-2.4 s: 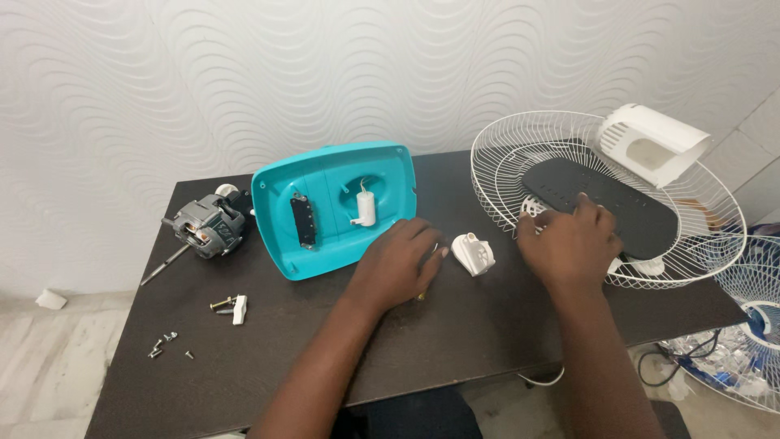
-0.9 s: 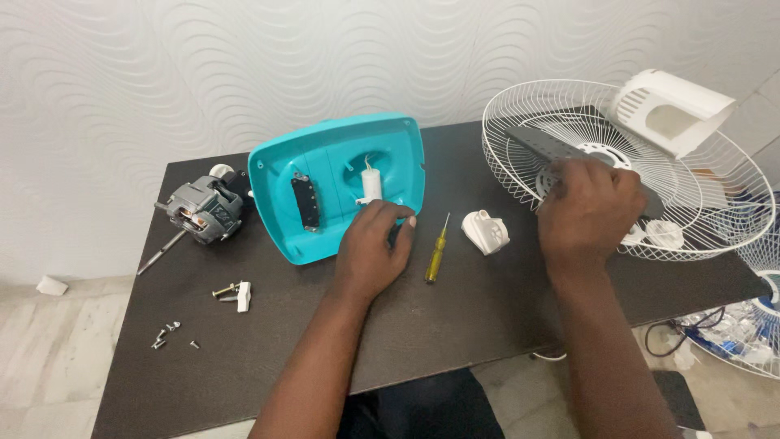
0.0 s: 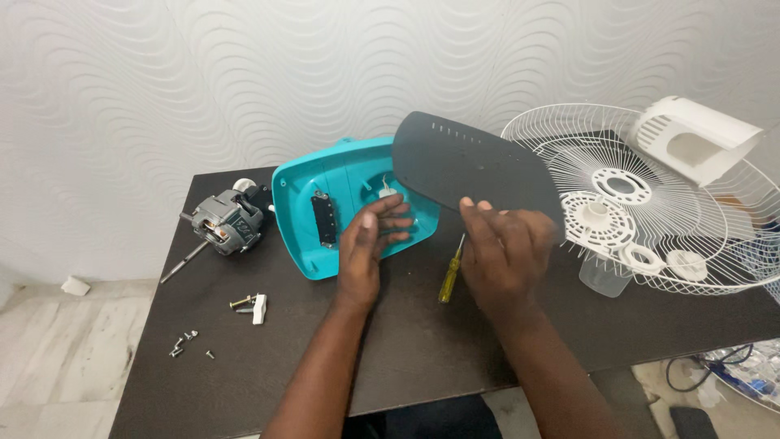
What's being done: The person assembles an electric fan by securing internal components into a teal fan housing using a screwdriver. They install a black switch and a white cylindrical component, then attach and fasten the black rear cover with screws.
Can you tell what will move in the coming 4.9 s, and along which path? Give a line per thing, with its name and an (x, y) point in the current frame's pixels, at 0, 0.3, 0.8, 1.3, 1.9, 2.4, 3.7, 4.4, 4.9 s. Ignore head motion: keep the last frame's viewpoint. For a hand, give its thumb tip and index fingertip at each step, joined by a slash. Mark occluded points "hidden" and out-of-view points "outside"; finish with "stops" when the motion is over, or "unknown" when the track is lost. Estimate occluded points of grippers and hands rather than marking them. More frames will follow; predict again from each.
black vented cover plate: (475, 174) (465, 173) (433, 180) (425, 193) (394, 194) (361, 195) (367, 200) (358, 196) (357, 201)
teal fan housing: (351, 207) (351, 207) (351, 207) (351, 207) (298, 201) (271, 176) (300, 153) (317, 140) (329, 140)
left hand: (364, 216)/(397, 197) (335, 213)/(385, 191) (318, 213)/(374, 186) (347, 226)/(366, 197) (268, 196)/(274, 184) (255, 198)/(292, 190) (273, 208)/(289, 196) (253, 203)/(286, 189) (250, 200)/(294, 195)
right hand: (476, 217)/(467, 206) (466, 227)/(457, 222) (431, 240)/(437, 255) (432, 247)/(416, 214) (405, 240)/(373, 221) (371, 244)/(329, 237) (371, 233)/(436, 160) (385, 216)/(441, 158) (387, 216)/(434, 163)

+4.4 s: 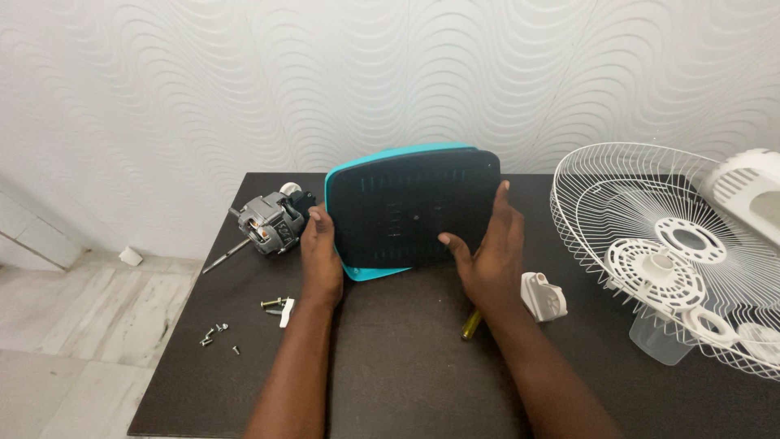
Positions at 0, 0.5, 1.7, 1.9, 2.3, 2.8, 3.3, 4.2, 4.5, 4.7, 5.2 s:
black vented cover plate: (416, 213) (415, 219) (411, 218) (412, 217) (411, 219) (410, 218) (415, 224) (424, 182) (391, 190) (389, 187) (406, 204)
teal fan housing: (384, 154) (395, 154) (394, 154) (393, 155) (394, 155) (393, 155) (394, 160) (351, 235) (352, 259) (352, 258) (331, 196)
left hand: (314, 211)/(344, 196) (311, 206)/(351, 203) (334, 208)/(358, 207) (323, 207)/(353, 209) (327, 207)/(355, 209) (324, 207)/(353, 207) (321, 207)/(352, 202) (314, 205)/(343, 199) (309, 208)/(337, 198) (314, 207)/(335, 197) (309, 206)/(342, 199)
right hand: (441, 238)/(511, 185) (443, 238)/(502, 188) (445, 235)/(500, 187) (449, 233)/(502, 191) (447, 233)/(501, 191) (436, 209)/(488, 155) (456, 203)/(508, 163) (498, 194)/(501, 187) (451, 207)/(465, 196) (449, 219)/(470, 181) (453, 208)/(459, 198)

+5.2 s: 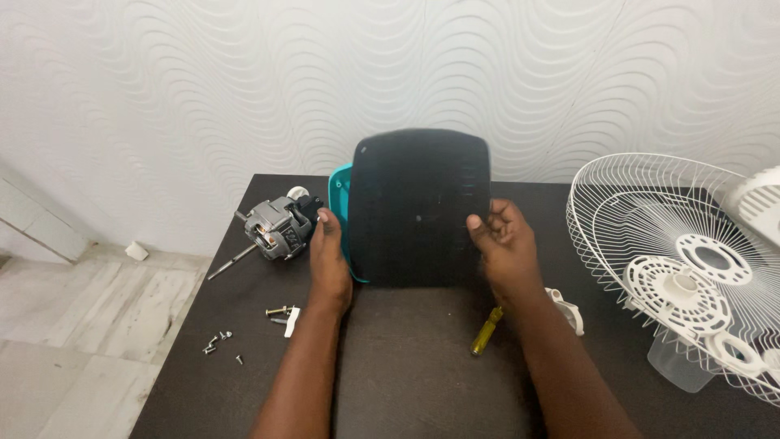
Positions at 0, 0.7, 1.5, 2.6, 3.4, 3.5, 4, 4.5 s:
black vented cover plate: (419, 212) (439, 186) (445, 192) (426, 201) (426, 211) (426, 210) (423, 214) (424, 218)
teal fan housing: (341, 202) (365, 245) (360, 208) (368, 162) (389, 154) (389, 153) (377, 158) (378, 160)
left hand: (319, 213)/(353, 204) (332, 216)/(356, 206) (385, 232)/(366, 207) (359, 215)/(359, 202) (329, 212)/(353, 200) (328, 212)/(352, 199) (324, 210)/(351, 202) (322, 210)/(351, 203)
right hand: (469, 218)/(475, 207) (470, 214)/(481, 222) (482, 216)/(458, 220) (467, 217)/(518, 191) (498, 210)/(495, 217) (500, 211)/(493, 216) (505, 207)/(494, 207) (502, 210)/(494, 214)

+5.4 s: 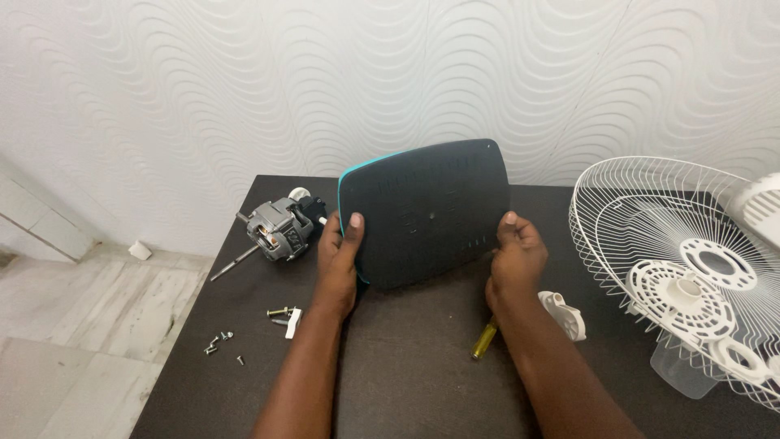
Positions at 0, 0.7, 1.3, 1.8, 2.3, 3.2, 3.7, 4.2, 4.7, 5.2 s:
black vented cover plate: (427, 215) (418, 216) (416, 216) (418, 219) (423, 221) (422, 221) (416, 224) (411, 229) (419, 229) (424, 238)
teal fan housing: (372, 161) (400, 151) (400, 151) (401, 151) (405, 154) (405, 154) (410, 156) (409, 162) (418, 161) (422, 170)
left hand: (355, 217)/(363, 207) (340, 211)/(358, 205) (320, 212)/(350, 205) (319, 211)/(356, 204) (323, 212)/(362, 202) (343, 211)/(362, 209) (332, 211)/(357, 203) (334, 212)/(352, 216) (343, 214)/(353, 212) (349, 217)/(362, 221)
right hand: (509, 214)/(498, 221) (496, 217)/(499, 211) (490, 214)/(494, 208) (499, 210)/(499, 209) (502, 208)/(499, 207) (502, 207)/(500, 209) (494, 206)/(482, 199) (493, 206)/(471, 202) (497, 208)/(475, 205) (514, 201)/(485, 194)

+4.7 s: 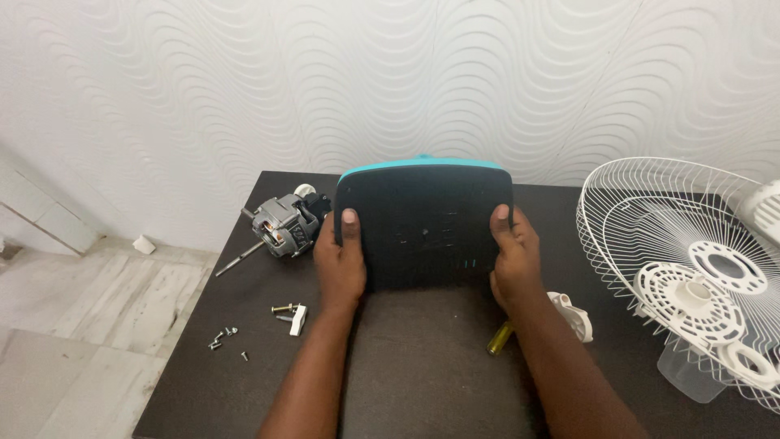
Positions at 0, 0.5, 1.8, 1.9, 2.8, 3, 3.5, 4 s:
small white plastic clip: (299, 320) (299, 320) (299, 320) (299, 320) (280, 327) (275, 328) (270, 314) (272, 308)
left hand: (349, 213)/(358, 211) (355, 216)/(367, 221) (366, 232)/(357, 232) (373, 240)/(350, 235) (340, 354)/(295, 330) (330, 351)/(277, 331) (309, 330)/(281, 315) (301, 321)/(282, 317)
right hand: (503, 209)/(481, 206) (522, 202)/(492, 195) (497, 207)/(490, 214) stops

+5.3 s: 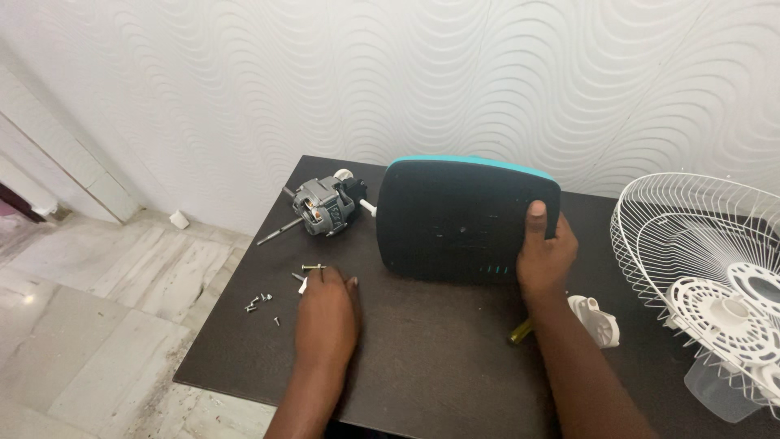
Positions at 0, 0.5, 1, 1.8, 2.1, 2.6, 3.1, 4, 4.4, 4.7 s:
black vented cover plate: (466, 226) (467, 222) (466, 222) (466, 222) (470, 224) (468, 219) (462, 193) (443, 181) stops
teal fan housing: (474, 160) (476, 157) (473, 157) (474, 157) (478, 158) (474, 152) (430, 136) (405, 133) stops
yellow screwdriver: (522, 330) (522, 330) (522, 330) (522, 330) (522, 330) (522, 330) (522, 330) (505, 313) (463, 276) (441, 266)
small silver screw: hidden (393, 265) (392, 261) hidden hidden hidden (412, 253) (412, 248) (416, 248) (419, 246)
left hand: (354, 275)/(336, 278) (385, 265)/(387, 265) (385, 263)/(387, 261) (388, 260)/(378, 240) (398, 260)/(387, 241) (414, 235)/(395, 209) (426, 227)/(402, 214) (420, 223)/(389, 212) (424, 223)/(396, 210) (428, 222)/(404, 207)
right hand: (539, 203)/(524, 214) (541, 200)/(526, 218) (538, 201)/(524, 221) (537, 201)/(524, 223) (542, 201)/(528, 210) (535, 199)/(531, 197) (546, 209)/(545, 205) (508, 220)/(519, 252) (471, 241)/(485, 249) (430, 273)/(446, 257)

